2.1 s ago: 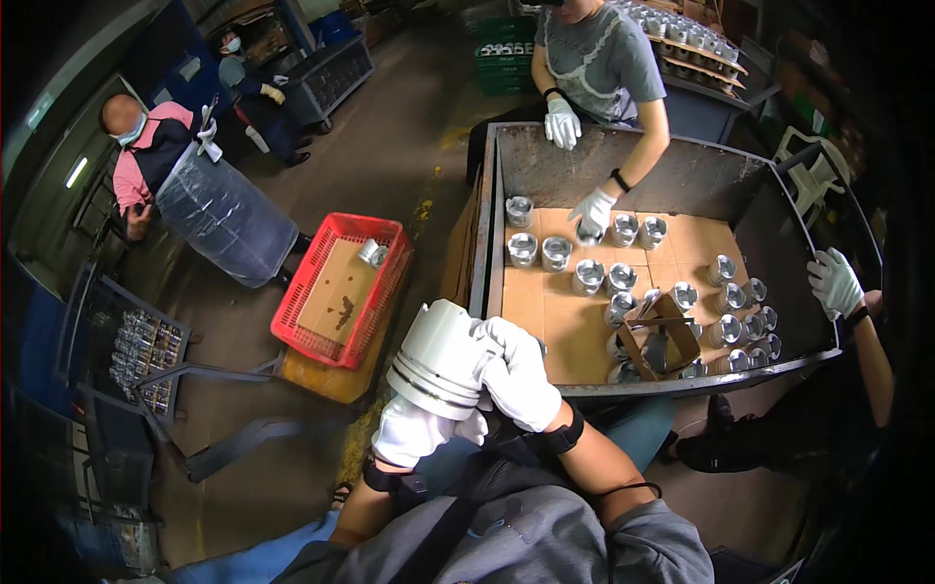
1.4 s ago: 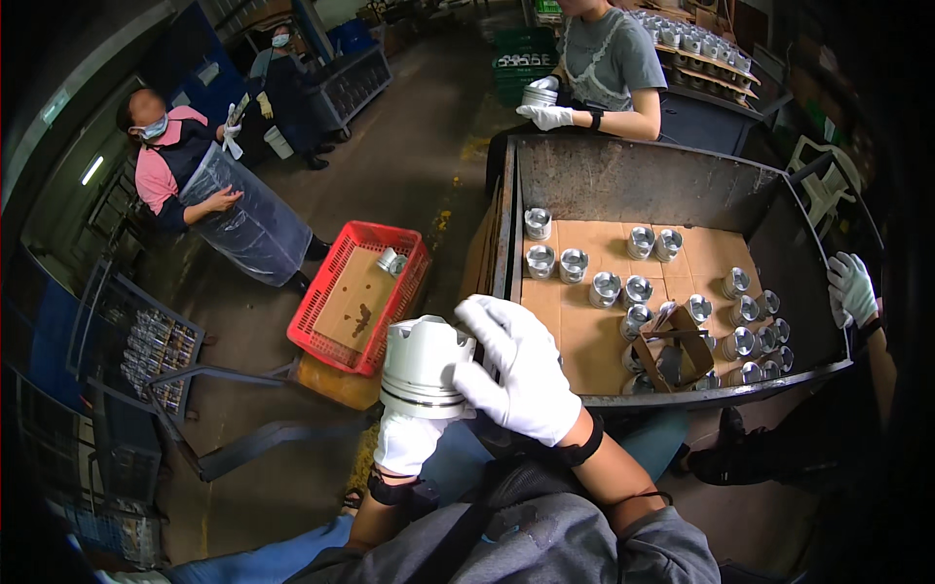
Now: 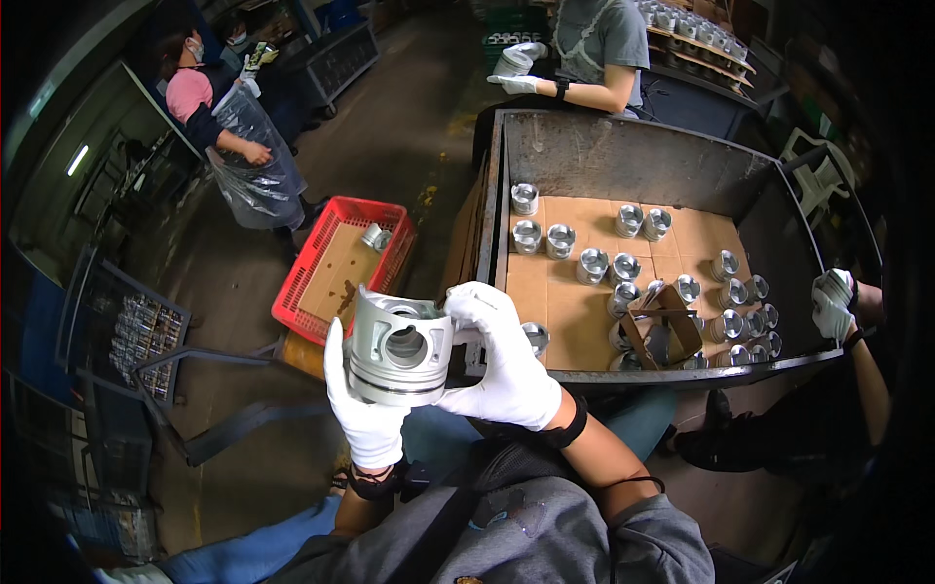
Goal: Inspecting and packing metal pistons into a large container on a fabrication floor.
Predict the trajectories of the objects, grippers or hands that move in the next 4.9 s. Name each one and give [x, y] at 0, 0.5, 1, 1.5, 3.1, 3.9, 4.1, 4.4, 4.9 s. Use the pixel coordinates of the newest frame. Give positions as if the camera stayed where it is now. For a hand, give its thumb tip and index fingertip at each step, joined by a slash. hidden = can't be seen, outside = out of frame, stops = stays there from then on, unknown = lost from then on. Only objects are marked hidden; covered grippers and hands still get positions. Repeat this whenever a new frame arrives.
silver metal piston: [399, 347] [400, 350] [397, 340] [398, 339] [415, 335] [374, 366] [382, 373] [378, 354] [380, 351]
left hand: [410, 368]/[335, 321] [392, 364]/[332, 316] [366, 356]/[410, 316] [405, 356]/[351, 301] [412, 402]/[382, 306] [320, 365]/[349, 307] [393, 371]/[350, 311] [421, 395]/[302, 321] [412, 391]/[321, 321]
right hand: [431, 393]/[458, 285] [433, 408]/[454, 298] [438, 390]/[445, 293] [425, 404]/[446, 277] [429, 397]/[448, 281] [430, 433]/[436, 305] [426, 435]/[425, 309] [427, 427]/[430, 305] [430, 423]/[441, 296]

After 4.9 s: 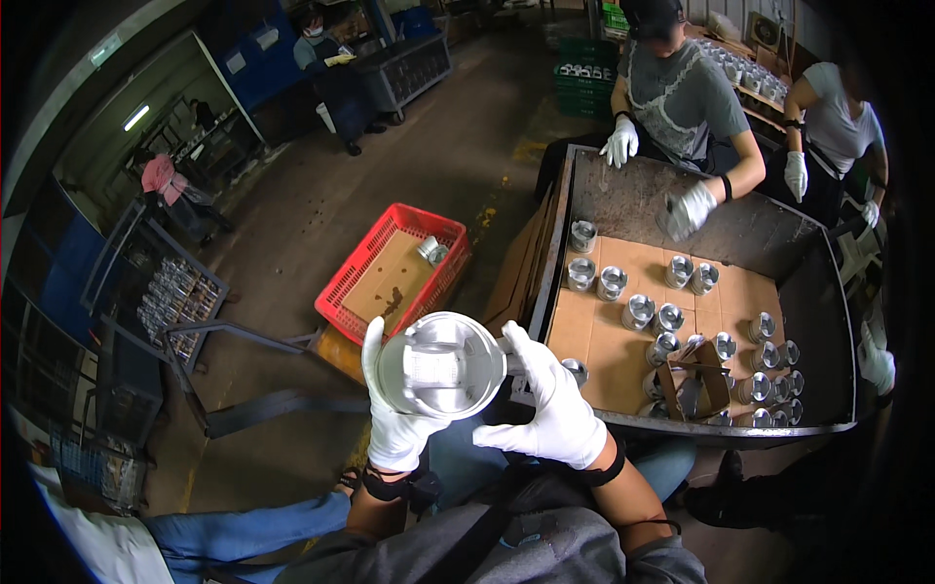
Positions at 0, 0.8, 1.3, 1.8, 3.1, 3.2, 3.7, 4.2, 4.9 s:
silver metal piston: [441, 366] [418, 360] [500, 350] [550, 405] [623, 293] [621, 306] [573, 341] stops
silver metal piston: [638, 311] [638, 311] [638, 311] [638, 311] [638, 311] [638, 311] [638, 311] [625, 314] [619, 326]
left hand: [465, 409]/[384, 327] [396, 400]/[439, 334] [485, 397]/[442, 314] [508, 463]/[482, 357] [542, 376]/[542, 337] [546, 384]/[546, 346] [548, 387]/[552, 372] [549, 385]/[553, 372] [548, 376]/[556, 364]
right hand: [477, 442]/[512, 324] [493, 435]/[511, 350] [524, 370]/[518, 343] [523, 390]/[511, 360] [627, 307]/[625, 299] [612, 317]/[617, 310] [563, 347]/[563, 348] [635, 319]/[639, 322] [623, 333]/[621, 330]

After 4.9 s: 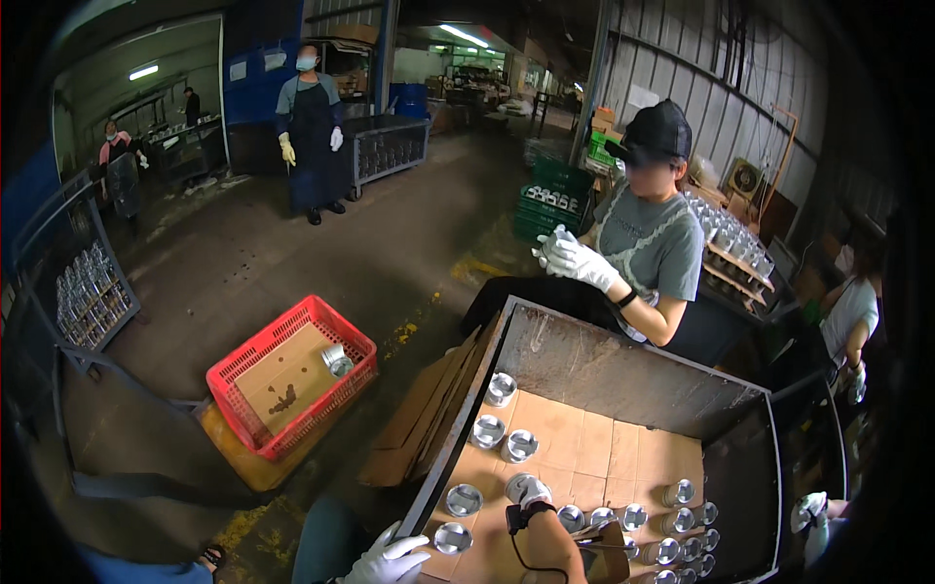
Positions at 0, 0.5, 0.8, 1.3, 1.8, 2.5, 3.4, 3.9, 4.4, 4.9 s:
silver metal piston: [522, 489] [535, 520] outside outside outside outside outside outside outside outside
left hand: [422, 565]/[433, 556] [424, 561]/[434, 551] [386, 575]/[385, 539] outside/[332, 563] outside/[324, 567] outside/[332, 564] [293, 567]/[372, 569] [262, 573]/[322, 516] outside/[273, 497] outside/[252, 522]
right hand: [525, 490]/[524, 486] [543, 506]/[546, 474] [483, 527]/[454, 503] [397, 574]/[391, 548] [393, 572]/[373, 547] [401, 570]/[388, 543] outside/[375, 576] outside/[360, 563] outside/[373, 551] outside/[350, 582]

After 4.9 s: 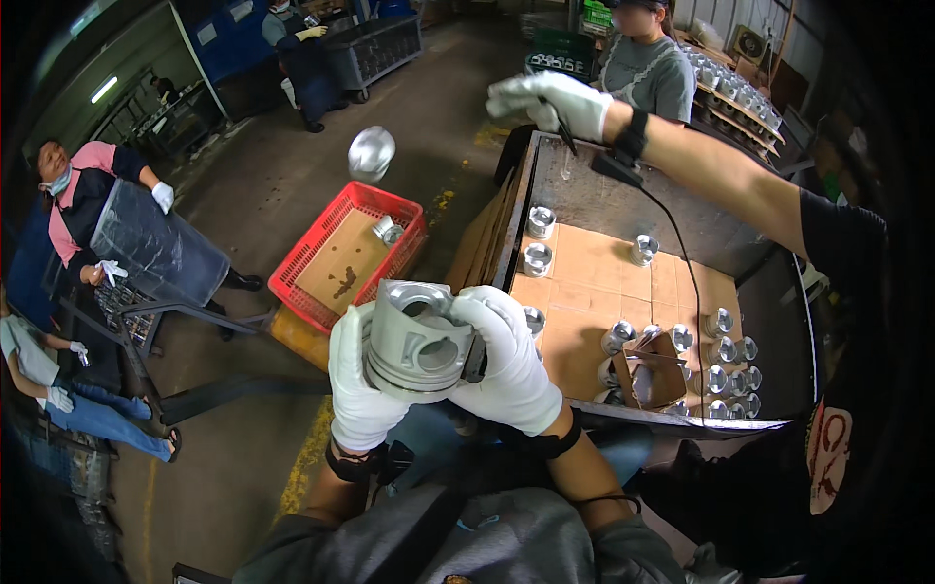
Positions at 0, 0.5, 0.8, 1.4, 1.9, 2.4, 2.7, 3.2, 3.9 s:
silver metal piston: [419, 340] [412, 365] [400, 354] [365, 350] [355, 360] [360, 349] [355, 346] [372, 350] [377, 340]
left hand: [434, 368]/[357, 296] [419, 345]/[417, 294] [374, 346]/[366, 299] [331, 351]/[324, 323] [316, 333]/[340, 296] [323, 348]/[323, 316] [305, 331]/[333, 298] [337, 351]/[318, 304] [367, 359]/[336, 318]
right hand: [449, 371]/[454, 304] [432, 394]/[461, 331] [427, 385]/[460, 297] [522, 338]/[535, 362] [479, 364]/[467, 357] [435, 345]/[458, 347] [471, 336]/[479, 338] [438, 389]/[437, 356] [469, 372]/[477, 310]

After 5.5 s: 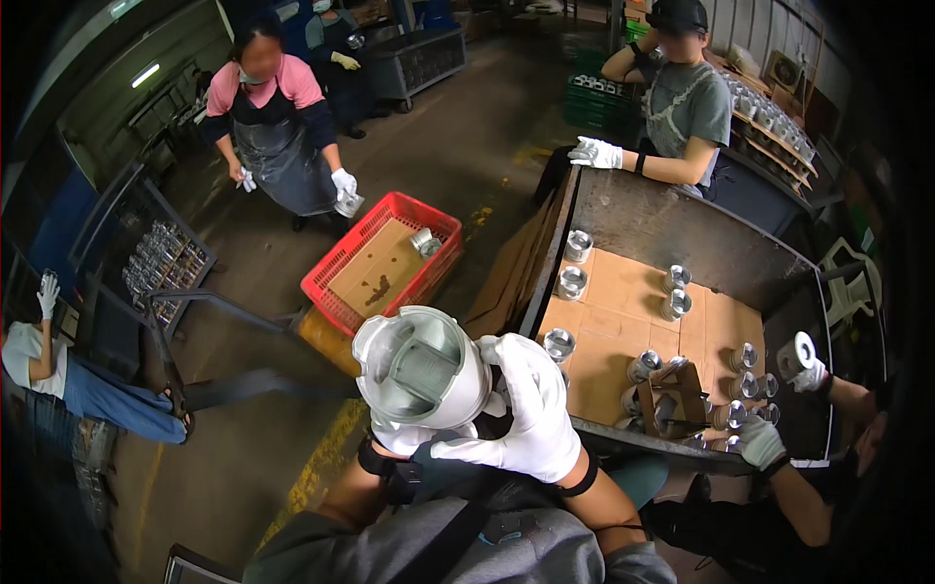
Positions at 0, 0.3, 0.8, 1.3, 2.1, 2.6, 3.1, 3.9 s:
silver metal piston: [421, 369] [448, 374] [459, 351] [535, 346] [629, 369] [584, 394] stops
silver metal piston: [644, 365] [644, 365] [644, 365] [644, 365] [644, 365] [644, 365] [661, 372] [612, 288]
left hand: [378, 373]/[434, 332] [466, 416]/[432, 317] [470, 398]/[465, 325] [505, 363]/[514, 324] [541, 433]/[545, 406] [533, 440]/[535, 412] [531, 423]/[543, 407] [558, 426]/[559, 400]
right hand: [442, 445]/[489, 342] [457, 427]/[500, 328] [495, 417]/[549, 320] [514, 407]/[523, 380] [609, 383]/[609, 380] [570, 401]/[571, 404] [639, 367]/[642, 369] [562, 285]/[557, 267]

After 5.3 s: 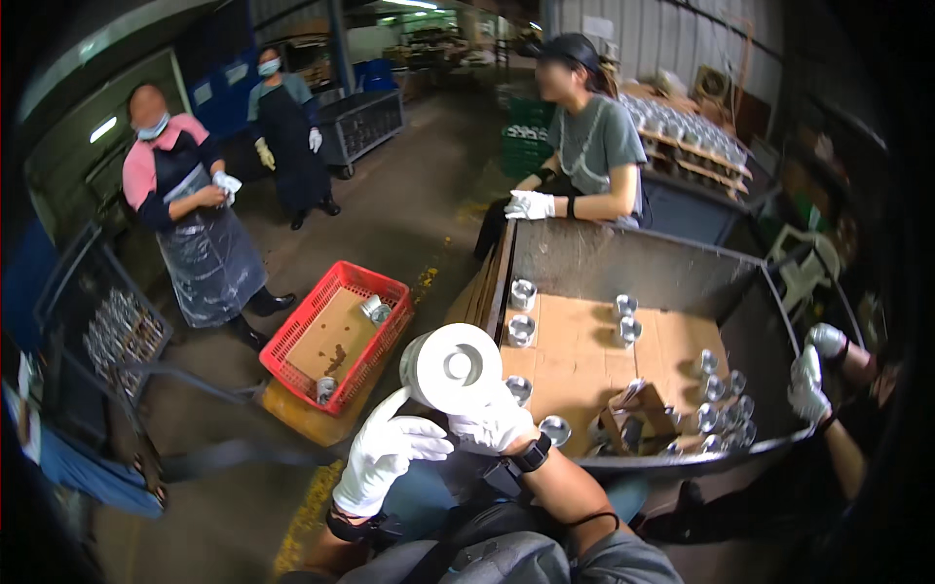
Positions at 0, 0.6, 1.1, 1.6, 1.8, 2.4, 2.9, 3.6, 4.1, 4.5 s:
silver metal piston: [453, 368] [441, 405] [455, 398] [454, 400] [456, 396] [459, 394] [459, 385] [418, 391] [410, 391] [413, 399]
left hand: [398, 451]/[400, 383] [374, 456]/[382, 425] [398, 470]/[398, 427] [403, 465]/[412, 433] [412, 468]/[423, 440] [426, 460]/[433, 442] [426, 432]/[453, 429] [420, 425]/[430, 399] [400, 419]/[395, 379] [398, 415]/[371, 376]
right hand: [458, 392]/[451, 391] [448, 388]/[436, 401] [464, 386]/[455, 405] [466, 384]/[445, 388] [467, 386]/[448, 391] [468, 382]/[448, 391] [476, 381]/[466, 373] [457, 427]/[462, 362] [432, 449]/[455, 355] [427, 441]/[440, 358]

